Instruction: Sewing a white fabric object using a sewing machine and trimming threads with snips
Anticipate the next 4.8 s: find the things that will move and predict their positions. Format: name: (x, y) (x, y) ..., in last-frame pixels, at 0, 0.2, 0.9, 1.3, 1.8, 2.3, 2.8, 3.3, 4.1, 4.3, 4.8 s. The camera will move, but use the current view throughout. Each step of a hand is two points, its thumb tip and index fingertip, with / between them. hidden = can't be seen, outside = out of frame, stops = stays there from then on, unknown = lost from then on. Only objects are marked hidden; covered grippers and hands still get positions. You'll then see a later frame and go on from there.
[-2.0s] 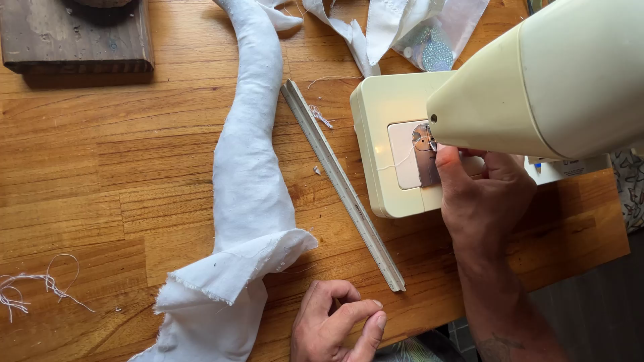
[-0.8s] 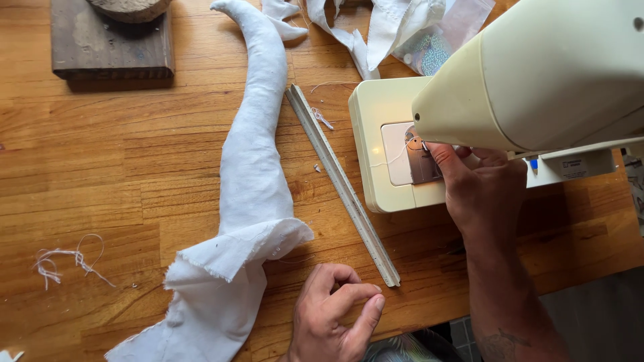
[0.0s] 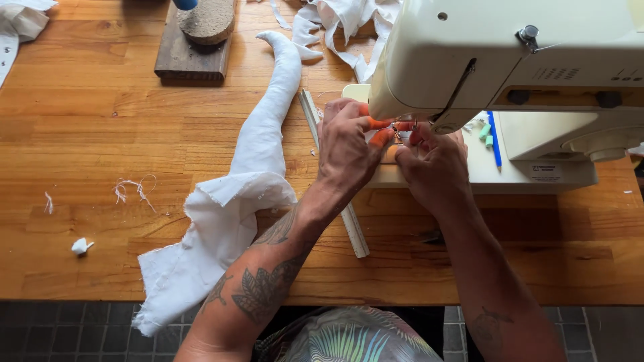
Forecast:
left hand: (390, 131)/(387, 125) (393, 133)/(392, 126) (378, 130)/(376, 132) (349, 132)/(343, 133) (369, 130)/(370, 121) (348, 137)/(368, 128) (361, 157)/(386, 123) (376, 155)/(378, 126) (310, 94)/(300, 60) (258, 152)/(251, 137) (245, 206)/(233, 183)
right hand: (398, 155)/(405, 146) (400, 156)/(404, 144) (439, 180)/(424, 156) (467, 179)/(451, 179) (428, 154)/(421, 138) (441, 140)/(444, 121) (430, 120)/(429, 90) (444, 120)/(448, 93) (456, 154)/(473, 122) (432, 201)/(428, 181) (279, 198)/(278, 162)

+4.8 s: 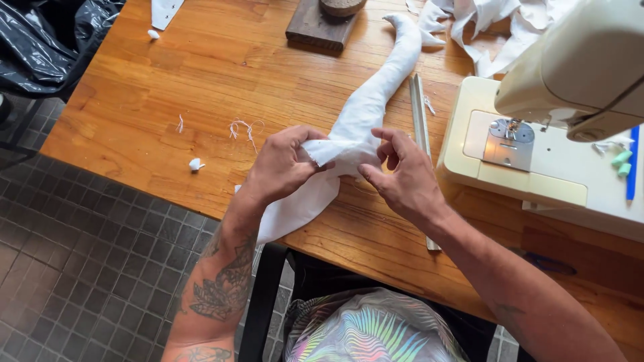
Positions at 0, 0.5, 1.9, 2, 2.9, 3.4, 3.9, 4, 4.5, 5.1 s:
white stuffed fabric tail with attached cloth flap: (354, 129) (363, 136) (385, 146) (389, 148) (391, 154) (397, 152) (400, 151) (400, 151) (400, 154) (385, 157)
left hand: (332, 166)/(328, 142) (328, 188)/(323, 161) (335, 168)/(357, 172) (359, 195)/(361, 180) (354, 191)/(370, 187) (358, 200)/(346, 194) (346, 220)/(356, 186) (340, 209)/(345, 194) (371, 220)/(365, 213) (376, 154)/(391, 170)
right hand: (365, 166)/(373, 133) (393, 168)/(392, 171) (428, 179)/(409, 161) (431, 187)/(414, 175) (419, 175)/(415, 184) (429, 164)/(426, 188) (430, 165)/(428, 189) (431, 164)/(430, 188) (430, 160)/(428, 184) (431, 188)/(414, 193)

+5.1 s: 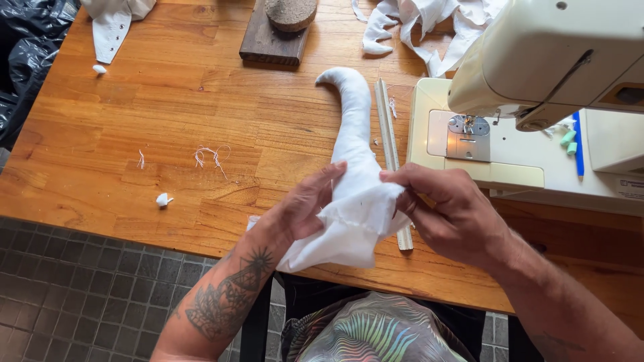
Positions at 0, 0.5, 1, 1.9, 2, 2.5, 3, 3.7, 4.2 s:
white stuffed fabric tail with attached cloth flap: (355, 169) (340, 181) (396, 194) (391, 143) (395, 141) (413, 134) (405, 136) (397, 185) (393, 154)
left hand: (348, 164)/(364, 177) (388, 216)/(375, 132) (444, 225)/(381, 160) (440, 170)/(406, 118) (437, 178)/(401, 124) (439, 165)/(390, 116) (440, 170)/(428, 129) (450, 235)/(438, 167) (419, 191)/(429, 153)
right hand: (404, 193)/(388, 200) (475, 197)/(459, 193) (417, 258)/(431, 227) (498, 225)/(488, 233) (497, 216)/(490, 225) (514, 206)/(532, 207) (467, 179)/(460, 150) (467, 186)/(454, 154) (460, 181)/(464, 149)

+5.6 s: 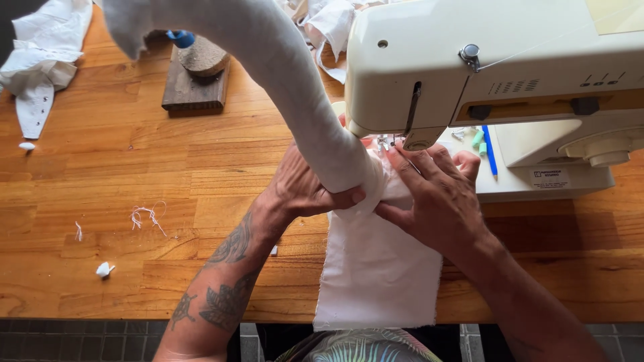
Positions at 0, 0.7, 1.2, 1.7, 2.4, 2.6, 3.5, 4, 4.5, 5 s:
white stuffed fabric tail with attached cloth flap: (332, 156) (334, 153) (333, 155) (333, 152) (331, 148) (331, 146) (323, 148) (357, 193) (330, 162) (325, 164)
left hand: (362, 197)/(359, 132) (377, 192)/(359, 133) (384, 191)/(361, 130) (381, 183)/(357, 122) (371, 178)/(352, 138) (370, 178)/(352, 137) (361, 195)/(355, 178) (356, 202)/(325, 160) (359, 193)/(313, 200) (377, 183)/(355, 136)
right hand: (368, 205)/(390, 151) (370, 210)/(392, 146) (424, 134)/(426, 96) (426, 132)/(436, 122) (374, 203)/(387, 192) (382, 199)/(385, 192) (388, 195)/(385, 198) (386, 197)/(376, 198) stops

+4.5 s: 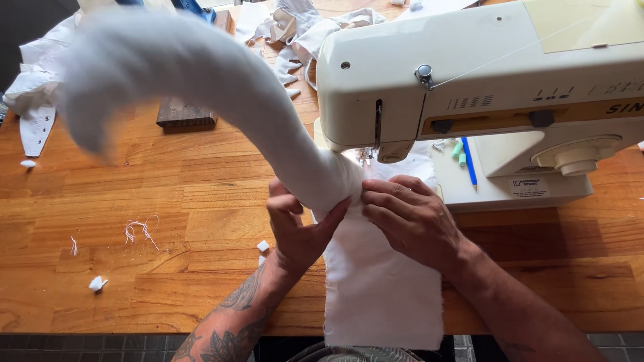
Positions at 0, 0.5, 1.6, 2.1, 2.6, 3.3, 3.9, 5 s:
white stuffed fabric tail with attached cloth flap: (312, 176) (307, 179) (304, 165) (304, 163) (304, 156) (301, 145) (302, 145) (313, 156)
left hand: (343, 206)/(297, 213) (359, 196)/(339, 150) (326, 196)/(323, 159) (325, 199)/(329, 158) (322, 187)/(330, 153) (333, 174)/(333, 123) (336, 172)/(332, 123) (353, 189)/(318, 147)
right hand: (364, 213)/(356, 210) (365, 213)/(359, 212) (360, 217)/(361, 215) (362, 217)/(361, 215) (363, 209)/(362, 207) (362, 206)/(358, 189) (362, 211)/(364, 185) (376, 190)/(366, 190)

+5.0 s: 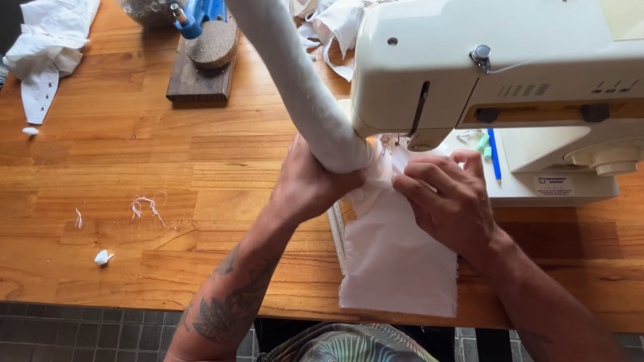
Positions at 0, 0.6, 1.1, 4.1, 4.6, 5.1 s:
white stuffed fabric tail with attached cloth flap: (335, 141) (331, 155) (337, 151) (320, 145) (321, 147) (320, 121)
left hand: (375, 178)/(339, 132) (377, 173)/(339, 140) (358, 183)/(344, 160) (353, 170)/(339, 130) (352, 186)/(335, 121) (357, 144)/(344, 118)
right hand: (400, 180)/(388, 179) (398, 182)/(400, 180) (412, 155)/(410, 150) unknown

